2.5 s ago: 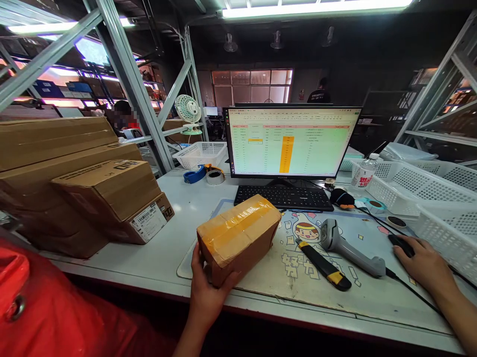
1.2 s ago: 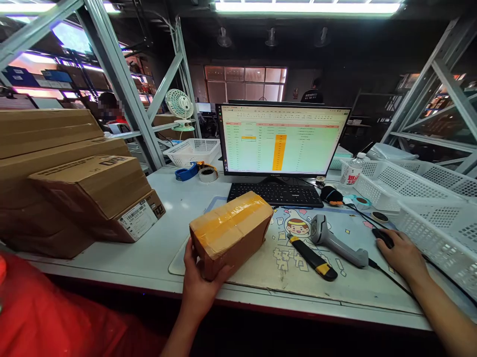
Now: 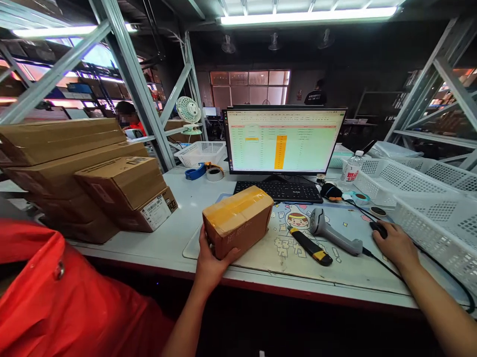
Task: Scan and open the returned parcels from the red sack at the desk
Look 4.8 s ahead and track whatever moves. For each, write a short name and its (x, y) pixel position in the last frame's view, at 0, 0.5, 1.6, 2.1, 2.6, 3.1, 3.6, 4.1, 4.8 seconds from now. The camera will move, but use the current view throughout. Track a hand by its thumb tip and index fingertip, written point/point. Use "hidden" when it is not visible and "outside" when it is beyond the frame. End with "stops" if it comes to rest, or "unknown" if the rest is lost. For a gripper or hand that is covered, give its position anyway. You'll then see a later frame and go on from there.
brown cardboard box with yellow tape: (238, 221) (236, 223) (259, 256) (252, 265) (253, 259) (211, 227) (212, 226) (210, 224) (252, 239)
gray barcode scanner: (331, 232) (331, 232) (342, 217) (330, 219) (308, 201) (315, 219) (329, 231) stops
black computer mouse: (379, 229) (380, 231) hidden (386, 238) stops
black and yellow utility knife: (310, 246) (310, 246) (310, 246) (310, 246) (310, 246) (310, 246) (310, 246) (310, 246) (288, 218)
left hand: (235, 247)/(203, 225) (236, 246)/(203, 225) (225, 267)/(242, 252) (219, 274)/(238, 270) (216, 274)/(233, 265) (203, 244)/(185, 236) (202, 243)/(184, 238) (202, 240)/(184, 236) (203, 226)/(222, 226)
right hand: (375, 230)/(378, 223) (374, 230)/(378, 222) (340, 226)/(346, 226) (342, 232)/(337, 224) (321, 205)/(323, 196) (321, 218)/(326, 211) (295, 198)/(299, 198) (289, 209)/(291, 204) (295, 220)/(290, 211)

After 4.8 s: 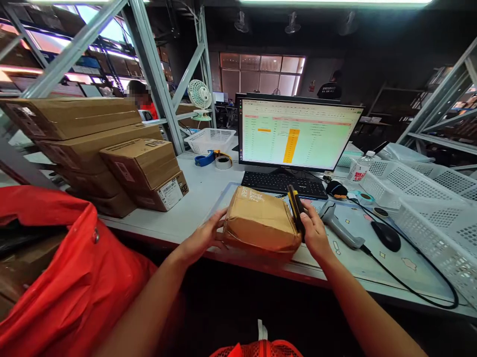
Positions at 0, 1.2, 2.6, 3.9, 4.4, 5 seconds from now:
brown cardboard box with yellow tape: (261, 224) hidden (250, 203) (260, 219) (253, 218) (246, 219)
black and yellow utility knife: (296, 208) (320, 239) (337, 232) (309, 206) (302, 207) (317, 231)
right hand: (302, 211)/(297, 202) (316, 231)/(308, 212) (329, 233)/(328, 207) (310, 221)/(292, 198) (301, 211)/(285, 201) (313, 233)/(311, 224)

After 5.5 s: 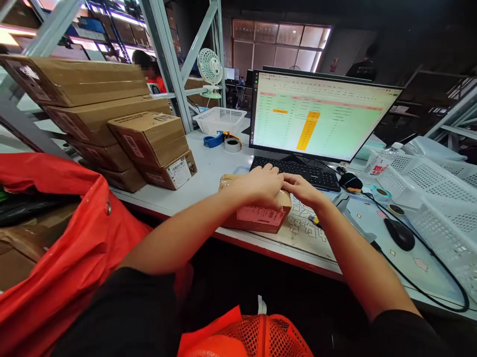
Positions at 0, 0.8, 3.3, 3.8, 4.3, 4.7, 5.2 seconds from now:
gray barcode scanner: (353, 218) (353, 218) (353, 218) (353, 218) (353, 218) (342, 207) hidden
small pink and white product box: hidden (253, 198) hidden hidden (263, 195) (272, 205) (279, 211)
left hand: (280, 207)/(278, 185) (245, 195)/(250, 193) unknown

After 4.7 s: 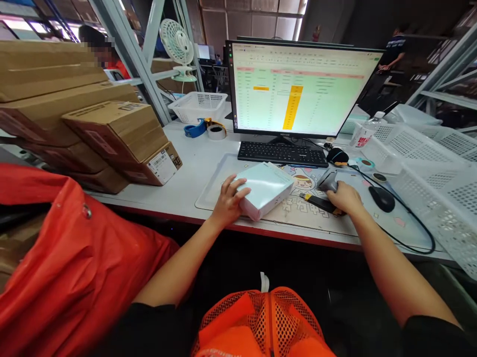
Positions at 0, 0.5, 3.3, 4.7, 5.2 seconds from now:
gray barcode scanner: (329, 182) hidden (337, 189) stops
left hand: (239, 199)/(249, 192) (246, 205)/(255, 202) unknown

